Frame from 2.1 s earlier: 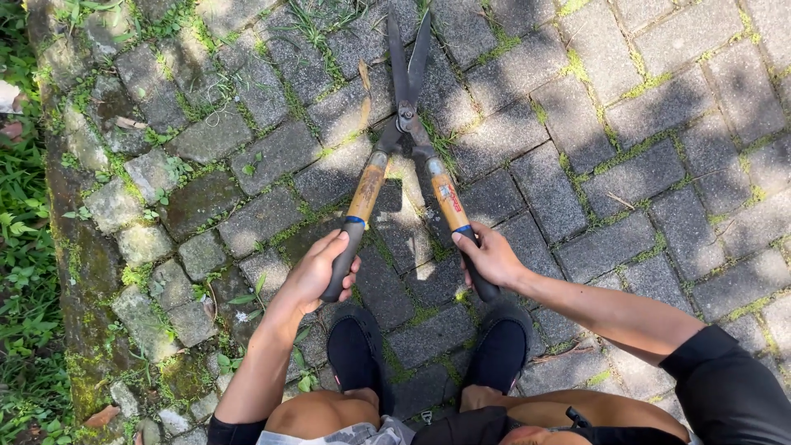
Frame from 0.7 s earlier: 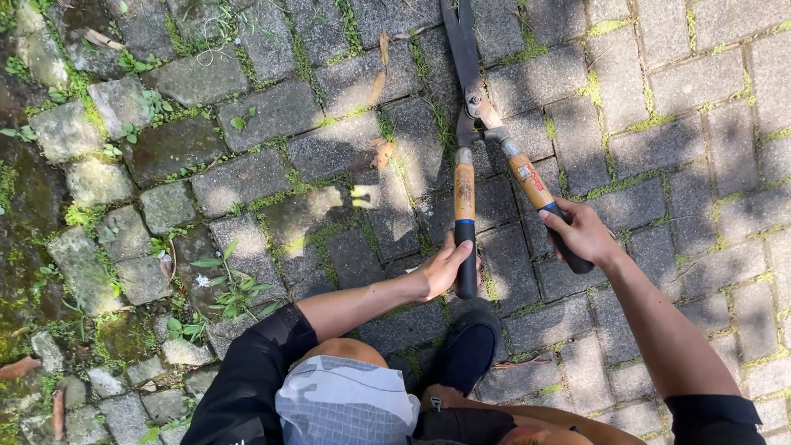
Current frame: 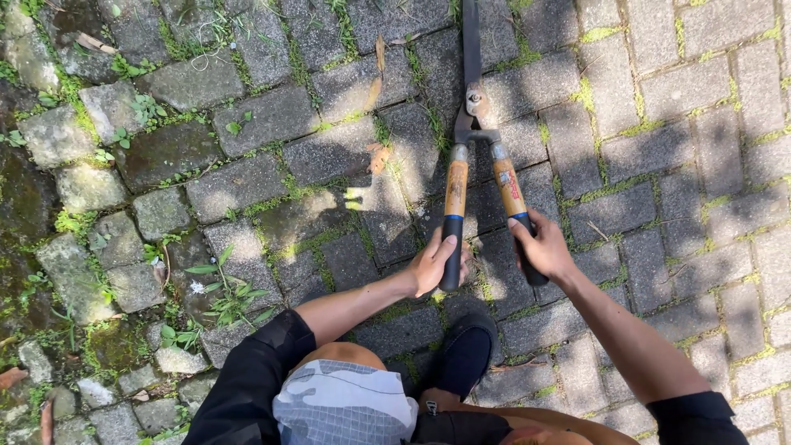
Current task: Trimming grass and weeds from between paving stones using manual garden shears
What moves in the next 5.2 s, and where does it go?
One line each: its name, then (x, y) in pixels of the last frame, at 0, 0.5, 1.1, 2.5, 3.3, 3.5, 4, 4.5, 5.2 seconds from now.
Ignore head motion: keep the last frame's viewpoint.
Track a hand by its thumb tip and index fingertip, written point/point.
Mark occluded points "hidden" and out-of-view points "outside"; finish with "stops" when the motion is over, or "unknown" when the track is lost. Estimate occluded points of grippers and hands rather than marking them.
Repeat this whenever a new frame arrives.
garden shears with wooden handles: (476, 116) (470, 135) (460, 130) (450, 139) (450, 141) (453, 137) (454, 116) (440, 145) (433, 169)
left hand: (456, 238)/(463, 232) (436, 258)/(447, 255) (442, 257)/(448, 252) (417, 266)/(422, 257) (390, 270)/(406, 253) (404, 265)/(418, 250) (427, 241)/(431, 230) (412, 281)/(415, 259) (423, 316)/(425, 305)
right hand: (514, 224)/(512, 215) (532, 237)/(528, 223) (521, 233)/(522, 218) (483, 247)/(482, 239) (491, 260)/(484, 244) (503, 251)/(496, 237) (486, 225)/(480, 215) (501, 253)/(502, 236) (499, 277)/(499, 260)

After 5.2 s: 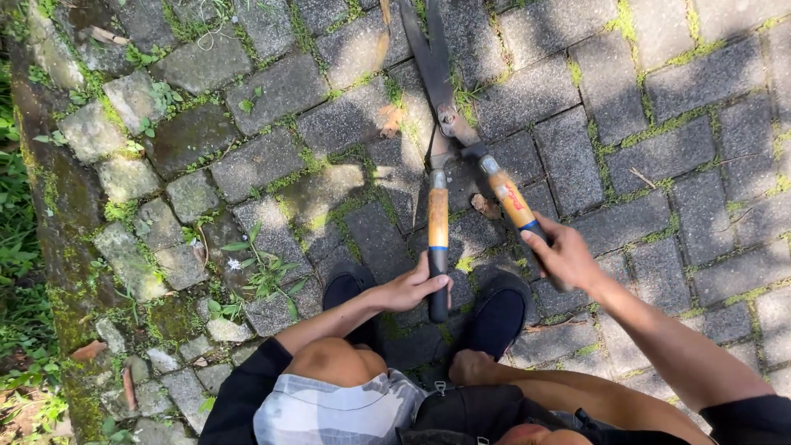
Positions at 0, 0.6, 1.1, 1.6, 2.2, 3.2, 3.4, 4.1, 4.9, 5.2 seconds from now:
garden shears with wooden handles: (449, 126) (438, 140) (458, 179) (443, 175) (452, 183) (377, 123) (368, 130) (473, 267) (455, 280) (459, 269)
left hand: (447, 280)/(449, 269) (454, 291)/(450, 274) (389, 314)/(403, 288) (404, 310)/(406, 300) (430, 339)/(417, 299) (327, 288)/(315, 242) (367, 323)/(352, 290) (378, 409)/(387, 360) (411, 404)/(401, 372) (420, 392)/(412, 365)
right hand: (525, 236)/(526, 218) (504, 244)/(506, 226) (531, 291)/(534, 267) (466, 300)/(468, 288) (515, 289)/(516, 286) (505, 197)/(497, 163) (486, 223)/(475, 196) (522, 403)/(535, 369) (485, 388)/(493, 366) (487, 377)/(496, 357)

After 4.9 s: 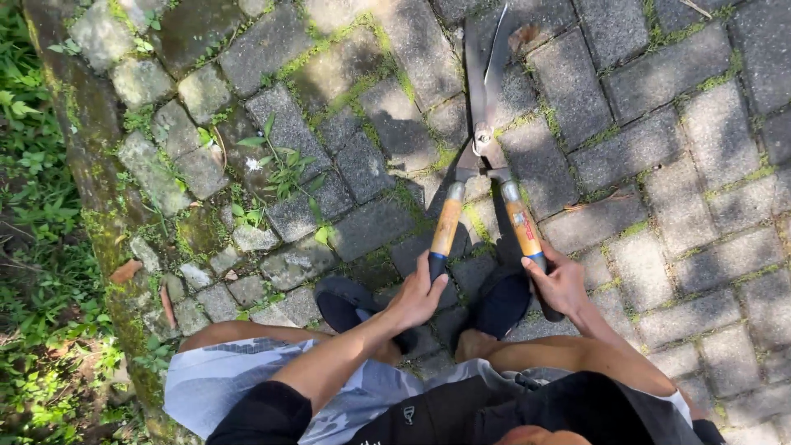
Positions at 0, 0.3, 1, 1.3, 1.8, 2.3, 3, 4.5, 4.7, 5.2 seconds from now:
garden shears with wooden handles: (483, 143) (487, 137) (483, 118) (494, 84) (505, 105) (509, 87) (510, 81) (501, 69) (496, 66) (490, 60)
left hand: (444, 276)/(431, 253) (453, 268)/(442, 249) (455, 253)/(442, 234) (472, 220)/(459, 206) (482, 245)/(471, 229) (478, 228)/(469, 212) (479, 221)/(471, 206) (481, 207)/(471, 191) (490, 204)/(469, 190) (486, 202)/(474, 190)
right hand: (525, 263)/(532, 243) (526, 255)/(535, 237) (522, 237)/(529, 214) (535, 203)/(542, 176) (554, 227)/(560, 195) (568, 207)/(572, 177) (571, 198)/(574, 168) (562, 180)/(564, 150) (539, 181)/(546, 155) (547, 173)/(549, 145)

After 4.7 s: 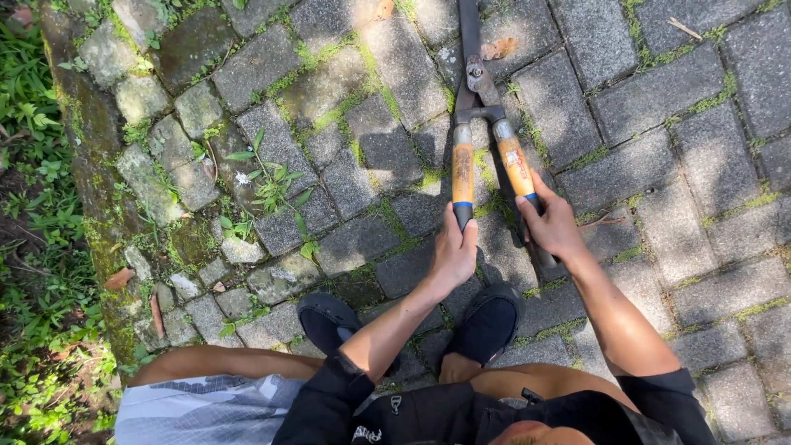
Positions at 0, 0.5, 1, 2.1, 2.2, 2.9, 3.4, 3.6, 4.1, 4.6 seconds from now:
garden shears with wooden handles: (476, 84) (466, 79) (464, 87) (393, 75) (385, 76) (339, 44) outside outside outside outside
left hand: (470, 222)/(452, 207) (462, 220)/(454, 207) (421, 219)/(413, 194) (387, 206)/(379, 191) (400, 210)/(388, 196) (295, 171)/(298, 152) (246, 125)/(264, 117) (295, 82)/(303, 77) (300, 34)/(302, 32) (308, 75)/(307, 70)
right hand: (520, 201)/(529, 174) (526, 192)/(530, 164) (546, 196)/(550, 159) (461, 180)/(469, 153) (453, 179)/(462, 153) (450, 145)/(451, 101) (377, 90)/(391, 43) (420, 70)/(429, 37) (388, 27)/outside (402, 45)/(411, 6)

